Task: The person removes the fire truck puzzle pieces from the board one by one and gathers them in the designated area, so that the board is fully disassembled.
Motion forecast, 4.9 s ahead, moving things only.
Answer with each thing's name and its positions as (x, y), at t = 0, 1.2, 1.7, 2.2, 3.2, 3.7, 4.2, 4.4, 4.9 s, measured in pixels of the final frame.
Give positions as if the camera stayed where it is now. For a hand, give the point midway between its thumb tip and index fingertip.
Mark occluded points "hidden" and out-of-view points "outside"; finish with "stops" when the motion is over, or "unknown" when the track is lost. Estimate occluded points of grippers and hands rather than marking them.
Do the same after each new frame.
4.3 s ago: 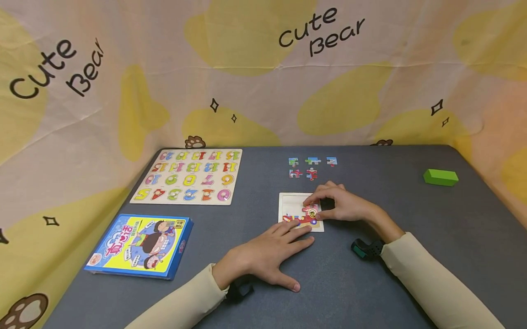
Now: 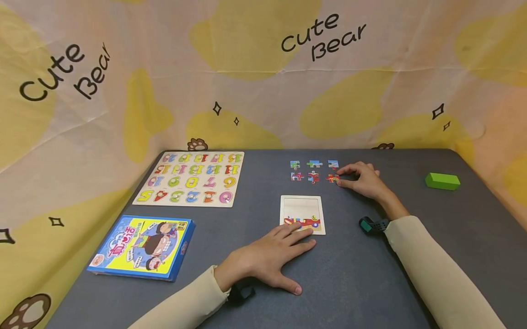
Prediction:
right hand: (335, 179) (334, 177) (335, 177) (336, 177) (293, 220) stops

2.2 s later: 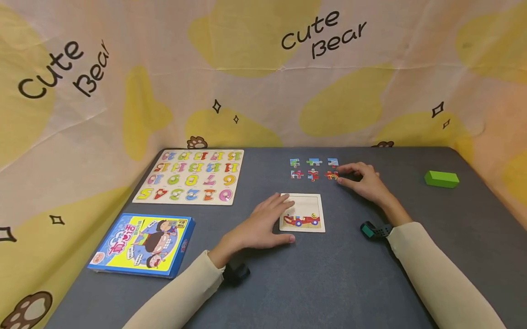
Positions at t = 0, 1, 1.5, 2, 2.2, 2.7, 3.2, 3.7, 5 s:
red and white striped corner jigsaw piece: (289, 220) (289, 220) (289, 222) (289, 223) (289, 223) (289, 222) (290, 222) (290, 221) (295, 209)
left hand: (292, 221) (283, 214) stops
right hand: (335, 175) (292, 218) (290, 220) (291, 221) (291, 221) (290, 220) (289, 220) (288, 224) (291, 212)

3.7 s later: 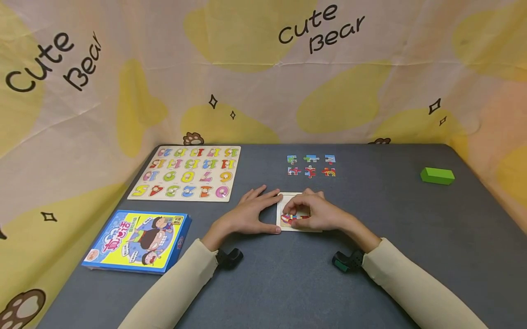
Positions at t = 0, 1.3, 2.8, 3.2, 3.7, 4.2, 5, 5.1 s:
red and white striped corner jigsaw piece: (287, 218) (292, 206) (295, 185) stops
right hand: (285, 221) (288, 209) (293, 186) (295, 186) (295, 187) (294, 187) (301, 203) (301, 208)

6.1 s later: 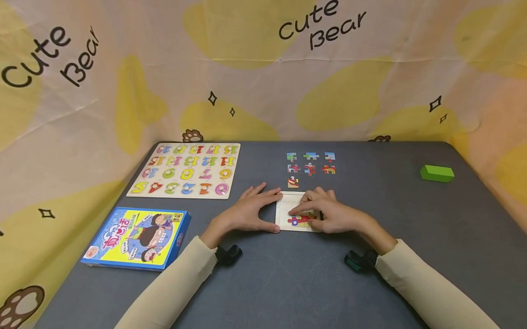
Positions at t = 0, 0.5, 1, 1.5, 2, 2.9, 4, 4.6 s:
red edge jigsaw piece with a blue wheel: (297, 221) (297, 221) (298, 220) (297, 221) (297, 221) (304, 210) (313, 185) (313, 184)
right hand: (297, 219) (298, 219) (298, 219) (295, 222) (294, 222) (301, 210) (310, 185) (310, 184)

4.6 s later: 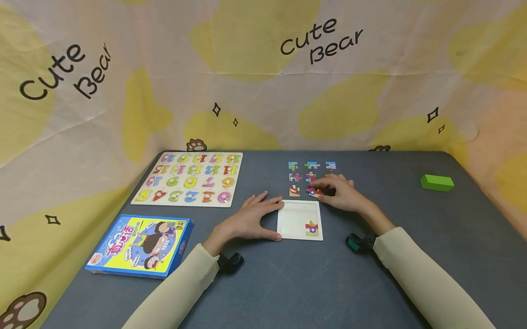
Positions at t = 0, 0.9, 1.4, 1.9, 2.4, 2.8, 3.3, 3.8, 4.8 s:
right hand: (311, 192) (310, 193) (314, 192) (312, 198) (308, 212) (306, 221) (306, 228) stops

